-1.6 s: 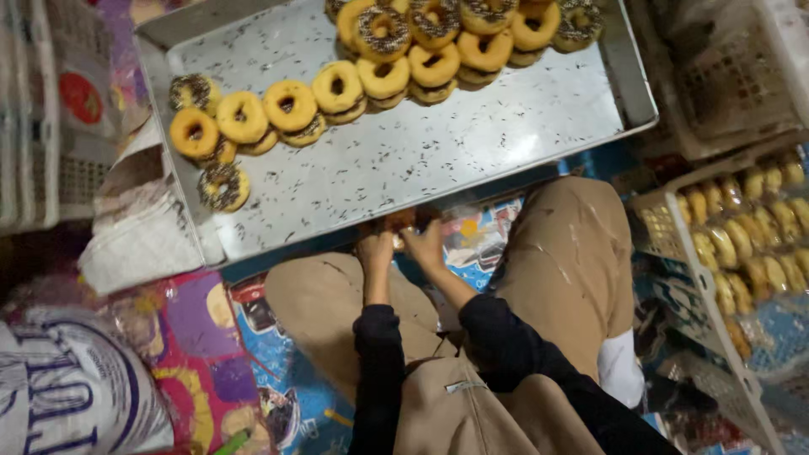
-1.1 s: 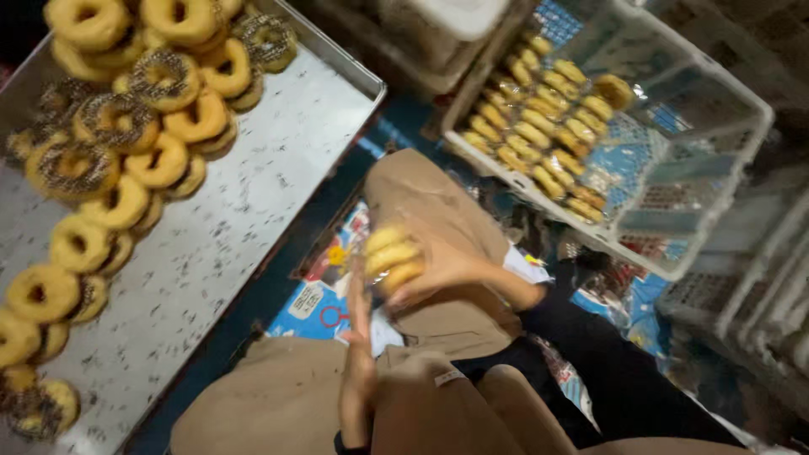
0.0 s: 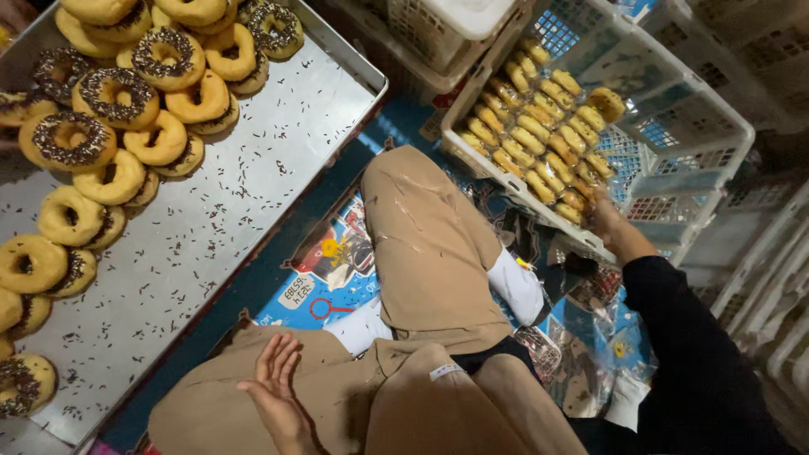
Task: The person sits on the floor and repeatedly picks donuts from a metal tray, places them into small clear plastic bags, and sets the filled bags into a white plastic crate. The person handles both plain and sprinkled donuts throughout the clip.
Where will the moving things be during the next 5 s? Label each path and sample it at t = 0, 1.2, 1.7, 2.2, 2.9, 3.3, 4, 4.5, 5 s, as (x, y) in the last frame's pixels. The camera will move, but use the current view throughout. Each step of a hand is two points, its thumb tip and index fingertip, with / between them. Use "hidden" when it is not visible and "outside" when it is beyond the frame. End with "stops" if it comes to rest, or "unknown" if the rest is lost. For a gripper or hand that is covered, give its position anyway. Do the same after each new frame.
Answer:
clear plastic bag with yellow logo: hidden hidden (292, 302) (243, 394) (206, 404) (242, 445) outside (215, 435) (241, 330)
chocolate sprinkled donut: hidden hidden hidden (145, 48) (213, 403) (249, 438) outside (215, 435) (241, 330)
left hand: (239, 383)/(277, 337) (269, 382)/(257, 371) (298, 345)/(280, 308) (216, 405)/(223, 392) (203, 407)/(183, 374) (238, 412)/(209, 397) outside outside (247, 324)/(242, 335)
right hand: (609, 180)/(594, 196) (307, 283)/(290, 280) (332, 341)/(285, 309) (155, 59)/(150, 24) (267, 395)/(237, 363) (278, 431)/(261, 430) (288, 306)/(286, 303) (257, 382)/(266, 389) (296, 270)/(275, 257)

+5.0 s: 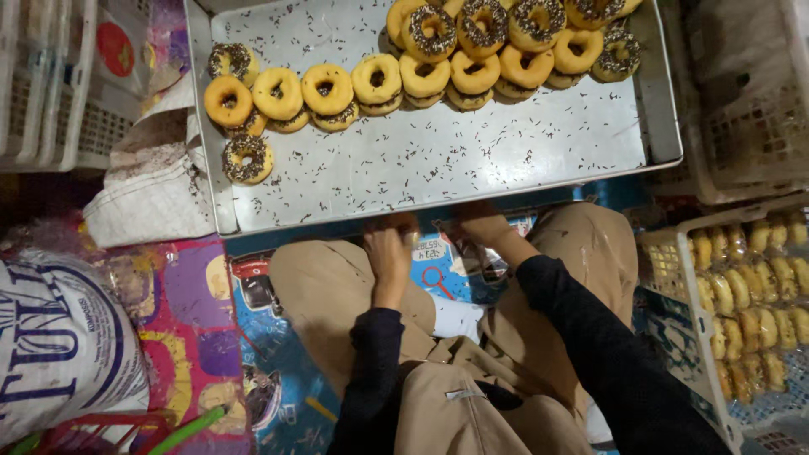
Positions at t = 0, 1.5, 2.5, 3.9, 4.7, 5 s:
clear plastic bag with yellow logo: hidden (357, 266) (409, 274) (489, 323) (370, 303) (348, 301)
chocolate sprinkled donut: (536, 20) (540, 17) (433, 301) (506, 357) (370, 330) (345, 308)
left hand: (406, 230)/(395, 235) (332, 268)/(345, 259) (375, 273)/(390, 240) (496, 363)/(498, 366) (332, 284)/(329, 287) (323, 302)/(319, 315)
right hand: (458, 222)/(452, 199) (507, 68)/(545, 37) (441, 311)/(446, 261) (520, 367)/(514, 352) (376, 259)/(376, 260) (373, 292)/(370, 299)

